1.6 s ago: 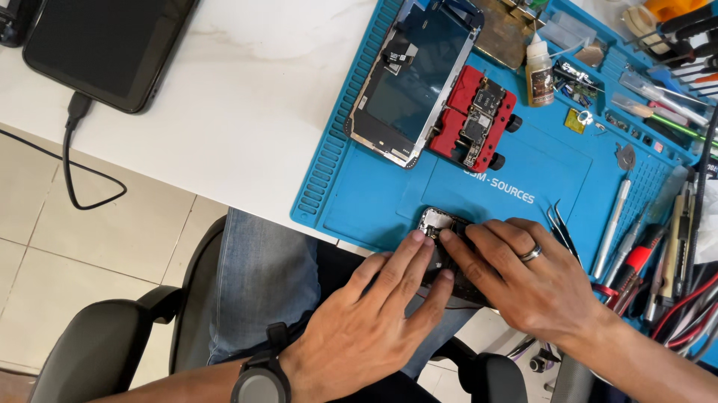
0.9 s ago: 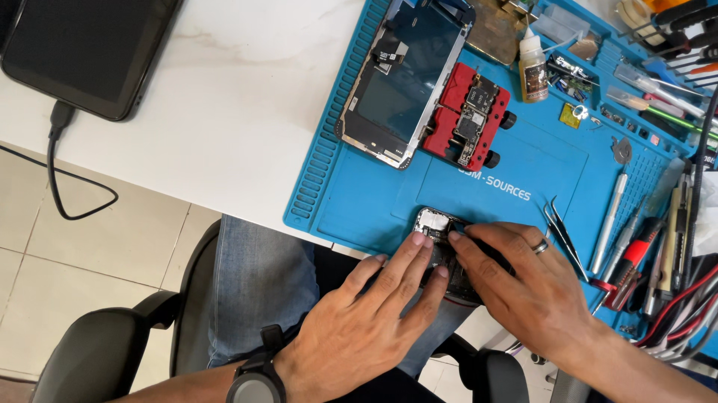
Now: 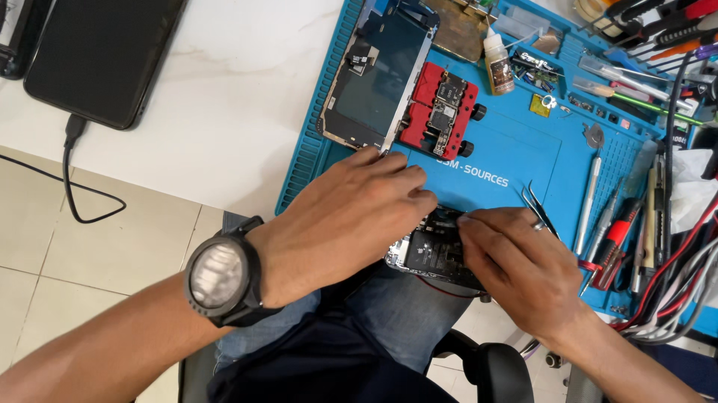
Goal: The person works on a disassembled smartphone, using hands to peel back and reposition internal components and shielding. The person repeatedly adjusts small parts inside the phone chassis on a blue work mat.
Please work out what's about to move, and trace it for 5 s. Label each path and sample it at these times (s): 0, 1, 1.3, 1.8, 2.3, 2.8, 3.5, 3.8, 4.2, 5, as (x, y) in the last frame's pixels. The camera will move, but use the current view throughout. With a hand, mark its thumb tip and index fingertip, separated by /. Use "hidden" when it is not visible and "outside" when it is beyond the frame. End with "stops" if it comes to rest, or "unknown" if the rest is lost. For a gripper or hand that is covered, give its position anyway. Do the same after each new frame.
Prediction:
open smartphone chassis: (449, 249) (455, 247) stops
small dark circuit board: (444, 222) (454, 224) (454, 224) (455, 225) (453, 207) (453, 197) (459, 186) (466, 228) (449, 227) (452, 214)
left hand: (396, 209)/(407, 216) (411, 210)/(412, 214) (381, 202)/(415, 213) (394, 198)/(439, 204) (409, 199)/(450, 193) (418, 211)/(464, 153) (426, 221)/(473, 156) (425, 220)/(465, 163) (415, 202)/(439, 185) (418, 210)/(429, 190)
right hand: (467, 233)/(464, 227) (474, 240)/(472, 237) (473, 241)/(470, 235) (475, 242)/(470, 238) (434, 233)/(449, 203) (433, 227)/(445, 193) (439, 219)/(451, 184) (486, 248)/(494, 243) (446, 263)/(456, 250) (450, 225)/(469, 209)

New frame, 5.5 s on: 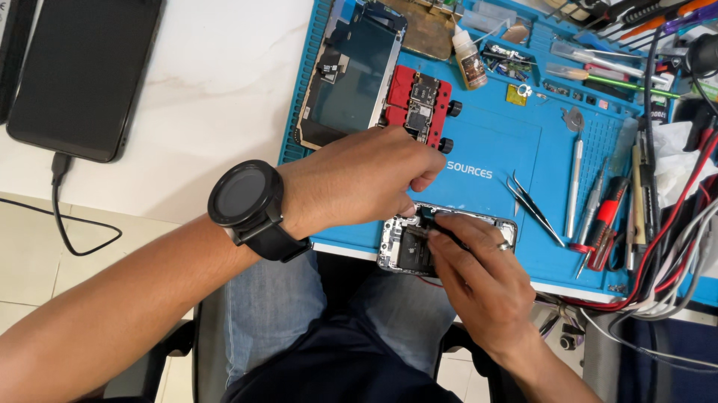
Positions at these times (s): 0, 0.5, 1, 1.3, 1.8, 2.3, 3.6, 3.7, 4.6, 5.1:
open smartphone chassis: (447, 244) (445, 241) (445, 240) (446, 241) (445, 240) (444, 241) (439, 239) (439, 240) (431, 249) (431, 245)
small dark circuit board: (430, 223) (427, 218) (428, 214) (425, 215) stops
left hand: (404, 210)/(404, 189) (405, 208)/(404, 189) (406, 209)/(402, 189) (407, 212)/(404, 188) (408, 211)/(405, 194) (407, 209)/(405, 196) (405, 200)/(399, 194) (399, 201)/(397, 192) (387, 217)/(412, 196) (386, 221)/(398, 209)
right hand: (433, 244)/(435, 236) (431, 238)/(429, 225) (433, 231)/(435, 218) (432, 230)/(432, 218) (442, 238)/(418, 216) (425, 232)/(432, 217) (430, 230)/(409, 215) (433, 230)/(408, 216) (429, 227)/(400, 215) (423, 241)/(403, 215)

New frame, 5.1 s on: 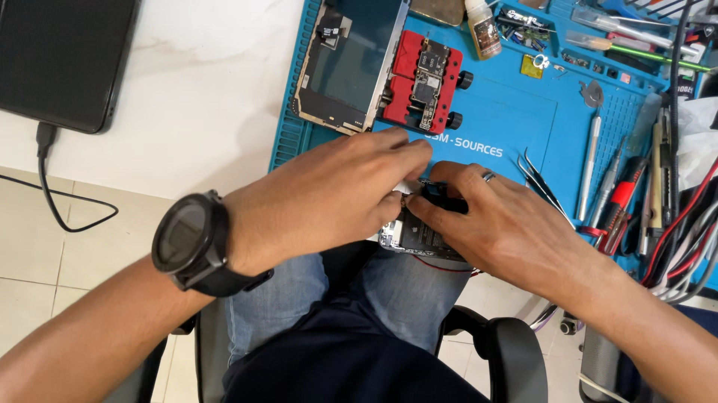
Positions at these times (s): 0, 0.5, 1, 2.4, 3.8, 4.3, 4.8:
open smartphone chassis: (443, 224) (440, 220) (428, 216) (437, 218) stops
small dark circuit board: (432, 194) (422, 193) (421, 190) (421, 189) (425, 189) (415, 188) (423, 189)
left hand: (396, 198)/(409, 186) (380, 258)/(382, 261) (398, 281)/(403, 254) (408, 276)/(410, 245) (403, 270)/(411, 244) stops
right hand: (433, 220)/(413, 193) (454, 209)/(414, 198) (437, 212)/(412, 195) (429, 214)/(412, 196) (428, 208)/(413, 194) stops

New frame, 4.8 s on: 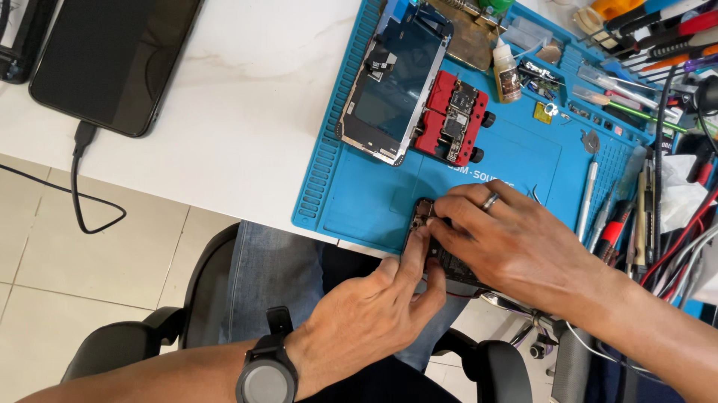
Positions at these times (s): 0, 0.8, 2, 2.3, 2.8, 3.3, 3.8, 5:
open smartphone chassis: (460, 246) (477, 249) (487, 264) (484, 268) (475, 260) stops
small dark circuit board: (451, 218) (468, 222) (475, 242) (469, 245) (466, 240) stops
small silver flex connector: hidden hidden (534, 321) (535, 281) (469, 252) (471, 249) (462, 251) (461, 251)
left hand: (425, 293)/(431, 267) (430, 290)/(436, 265) (449, 293)/(471, 211) (456, 296)/(455, 227) (443, 294)/(454, 225) (445, 292)/(451, 230) (449, 292)/(431, 249) (456, 292)/(427, 254)
right hand: (448, 235)/(438, 224) (484, 234)/(451, 225) (532, 341)/(523, 302) (524, 299)/(541, 284) (475, 266)/(473, 255) (473, 267)/(477, 249) (466, 271)/(467, 249) (464, 272)/(463, 251)

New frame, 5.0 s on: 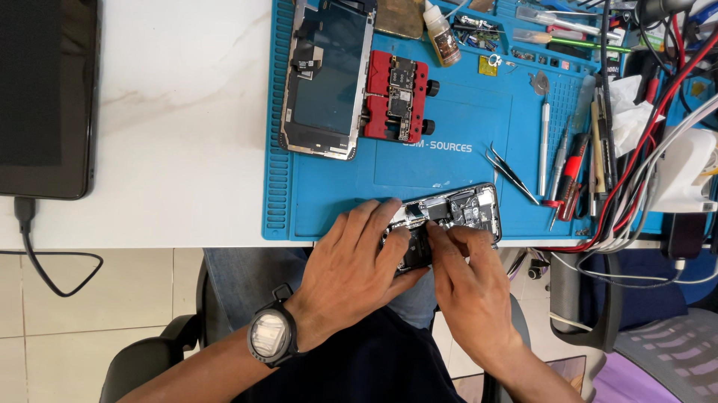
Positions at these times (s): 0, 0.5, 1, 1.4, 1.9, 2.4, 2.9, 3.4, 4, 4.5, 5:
small silver flex connector: (430, 223) (432, 222) (435, 222) (438, 222) (442, 227) (441, 227) (436, 226) (437, 228) stops
left hand: (431, 263)/(397, 235) (434, 264)/(400, 234) (431, 267)/(401, 234) (441, 272)/(401, 229) (398, 221)/(419, 221) (408, 223)/(428, 223) (421, 228)/(431, 228) (412, 229)/(431, 228) (413, 230)/(423, 224) (405, 229)/(417, 230) (417, 232)/(422, 227)
right hand: (436, 242)/(432, 223) (443, 247)/(428, 221) (441, 244)/(432, 221) (448, 236)/(442, 222) (447, 240)/(444, 231) (439, 239)/(439, 228) (435, 236)/(434, 228) (434, 239)/(434, 230) (440, 238)/(435, 232) (437, 239)/(433, 233) (437, 243)/(433, 238)

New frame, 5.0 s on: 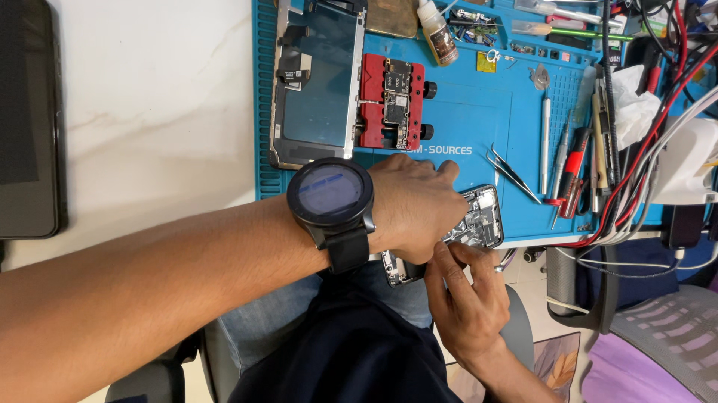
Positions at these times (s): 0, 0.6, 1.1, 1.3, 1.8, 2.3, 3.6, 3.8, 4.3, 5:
open smartphone chassis: (444, 233) (447, 235) (448, 237) (448, 236) (447, 233) (446, 236) (457, 238) stops
left hand: (421, 241)/(425, 234) (423, 242)/(426, 238) (423, 240)/(426, 236) (422, 241)/(427, 235) (415, 239)/(421, 231) (420, 234)/(418, 231) (418, 218)/(433, 237) stops
right hand: (441, 250)/(437, 246) (448, 246)/(438, 244) (444, 249)/(439, 251) (442, 250)/(438, 249) (441, 248)/(435, 239) (442, 248)/(437, 238) (447, 254)/(451, 250) stops

